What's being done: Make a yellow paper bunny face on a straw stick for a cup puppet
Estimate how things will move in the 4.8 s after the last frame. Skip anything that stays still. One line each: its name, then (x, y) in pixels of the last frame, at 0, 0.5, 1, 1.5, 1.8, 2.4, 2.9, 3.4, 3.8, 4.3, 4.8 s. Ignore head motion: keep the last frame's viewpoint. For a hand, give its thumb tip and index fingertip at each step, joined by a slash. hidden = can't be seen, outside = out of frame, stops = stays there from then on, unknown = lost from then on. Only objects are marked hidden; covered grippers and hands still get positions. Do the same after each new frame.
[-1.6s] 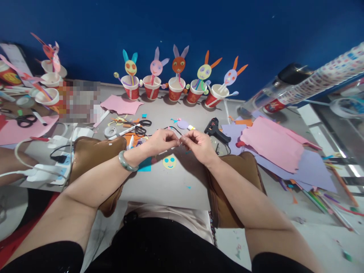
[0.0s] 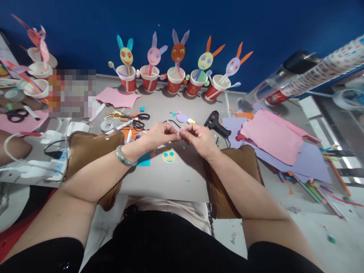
pink paper bunny ear: (179, 134) (179, 133) (180, 130) (180, 133) (181, 134) (174, 142) stops
pink paper bunny ear: hidden hidden (181, 128) (182, 130) (180, 135) (176, 143) hidden hidden hidden hidden (175, 143)
left hand: (180, 138)/(176, 139) (180, 137)/(176, 140) (181, 133)/(177, 137) (181, 137)/(178, 139) (177, 132)/(175, 134) (167, 164)/(168, 162) (177, 182)/(172, 159) (175, 179)/(172, 158) (175, 176)/(172, 157) (174, 176)/(174, 153) (176, 176)/(176, 152)
right hand: (178, 130)/(183, 135) (179, 129)/(183, 135) (182, 126)/(185, 135) (180, 129)/(181, 132) (179, 129)/(182, 134) (173, 139)/(176, 144) (171, 141)/(175, 144) (174, 142)/(175, 141) (177, 141)/(176, 143) stops

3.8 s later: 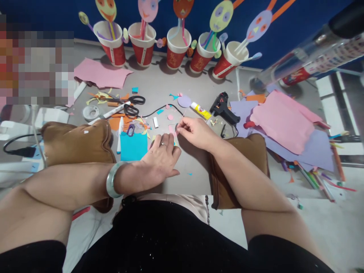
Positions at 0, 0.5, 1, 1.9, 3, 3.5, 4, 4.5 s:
left hand: (175, 169)/(172, 148) (175, 168)/(174, 143) (176, 169)/(177, 143) (176, 171)/(178, 145) (180, 174)/(180, 145) (178, 175)/(181, 146) (179, 175)/(180, 146) (178, 173)/(184, 145)
right hand: (178, 130)/(177, 132) (178, 130)/(176, 132) (178, 129)/(175, 132) (196, 106)/(207, 71) (175, 123)/(170, 120) (132, 128)/(130, 131) (138, 130)/(137, 131) (156, 135)/(156, 134)

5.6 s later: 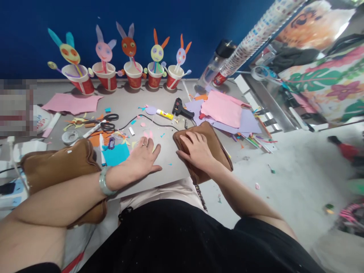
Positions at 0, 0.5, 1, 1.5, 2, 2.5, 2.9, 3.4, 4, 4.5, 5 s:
black and clear ballpoint pen: hidden hidden hidden hidden hidden (190, 124) (158, 126) (157, 129) stops
right hand: (179, 150)/(181, 137) (199, 142)/(200, 141) (204, 136)/(204, 134) (201, 120)/(202, 120) (198, 118)/(200, 117) (189, 116)/(180, 120) (158, 134)/(154, 136) (161, 137)/(152, 137) stops

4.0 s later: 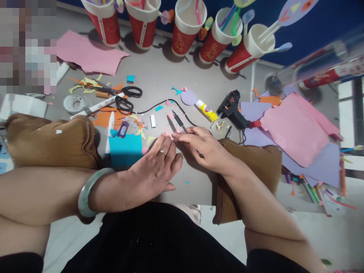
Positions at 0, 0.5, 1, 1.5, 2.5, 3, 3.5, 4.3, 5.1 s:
black and clear ballpoint pen: (187, 133) (186, 133) (187, 132) (188, 134) (187, 133) (213, 121) (217, 146) (206, 151) (206, 149)
right hand: (187, 144)/(174, 140) (187, 144)/(174, 140) (188, 145)/(174, 140) (187, 145)/(174, 140) (187, 145)/(174, 140) (206, 140)/(204, 112) (196, 142)/(196, 139) (187, 146)/(187, 146) (187, 145)/(188, 145)

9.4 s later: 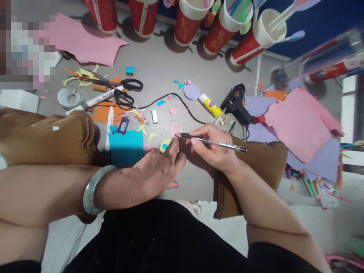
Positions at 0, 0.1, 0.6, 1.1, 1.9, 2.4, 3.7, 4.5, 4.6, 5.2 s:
black and clear ballpoint pen: (211, 142) (208, 141) (207, 139) (209, 137) (207, 136) stops
right hand: (189, 140)/(190, 139) (188, 141)/(188, 140) (186, 138)/(187, 139) (187, 137)/(190, 138) (185, 137)/(188, 138) (186, 135)/(189, 136) stops

